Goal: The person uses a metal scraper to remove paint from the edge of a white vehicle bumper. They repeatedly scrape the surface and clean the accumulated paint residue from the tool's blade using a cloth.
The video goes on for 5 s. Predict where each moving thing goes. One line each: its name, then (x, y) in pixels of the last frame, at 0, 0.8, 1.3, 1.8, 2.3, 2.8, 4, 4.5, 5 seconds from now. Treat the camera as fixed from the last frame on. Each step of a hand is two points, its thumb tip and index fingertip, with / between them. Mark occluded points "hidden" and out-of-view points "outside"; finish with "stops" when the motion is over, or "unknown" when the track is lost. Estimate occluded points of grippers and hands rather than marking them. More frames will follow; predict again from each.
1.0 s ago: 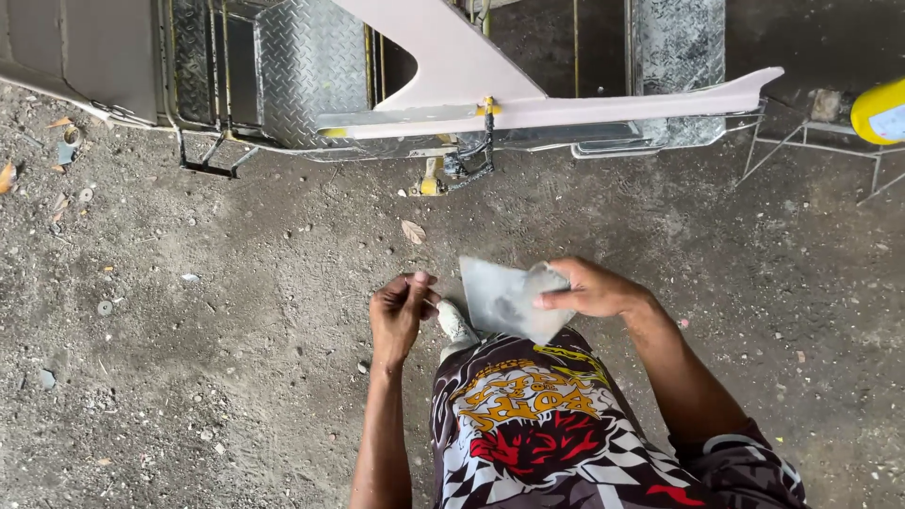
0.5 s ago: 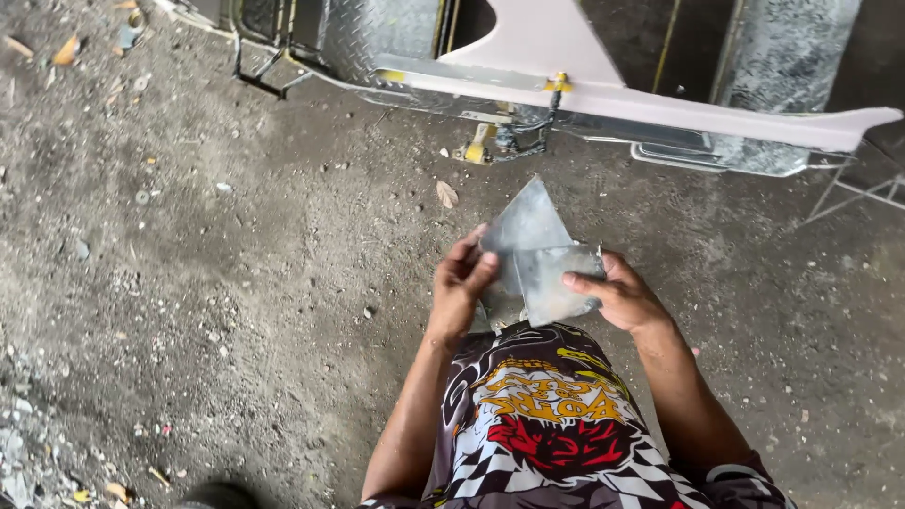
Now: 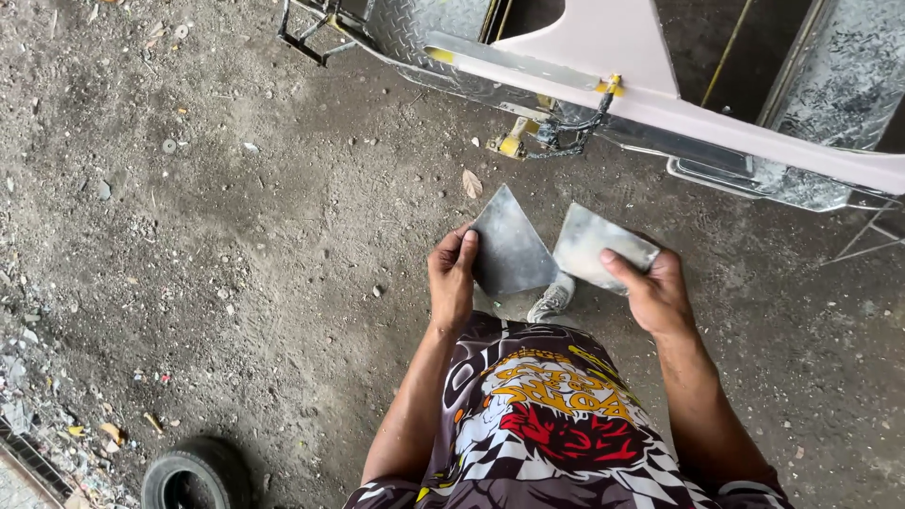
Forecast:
light gray rectangular metal scraper: (604, 250) (476, 242) (507, 185) (494, 198) (452, 239) (495, 212) (507, 231) (511, 223) (455, 222)
wide dark gray metal scraper: (509, 247) (442, 202) (438, 220) (442, 198) (436, 189) (442, 202) (444, 214) (443, 218) (393, 241)
left hand: (473, 235)/(482, 224) (384, 182)/(467, 166) (407, 175)/(463, 174) (412, 164)/(433, 166) (388, 161)/(436, 150) (420, 171)/(459, 184) (454, 212)/(462, 209) (458, 220)/(459, 209) (406, 234)/(405, 230)
right hand: (608, 261)/(606, 246) (471, 250)/(488, 220) (495, 189)/(512, 167) (485, 205)/(506, 172) (458, 238)/(450, 233) (484, 216)/(496, 202) (495, 235)/(503, 213) (500, 227)/(500, 214) (448, 233)/(448, 220)

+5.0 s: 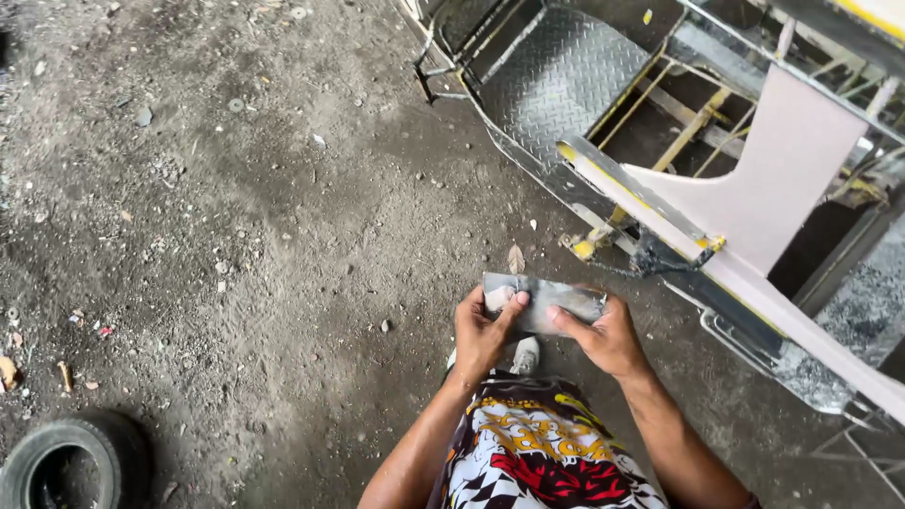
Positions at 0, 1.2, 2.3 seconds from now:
light gray rectangular metal scraper: (566, 308) (330, 96) (292, 3)
wide dark gray metal scraper: (505, 297) (270, 89) outside
left hand: (523, 297)/(520, 293) (274, 80)/(278, 85) outside
right hand: (555, 315)/(557, 303) (318, 102)/(324, 95) outside

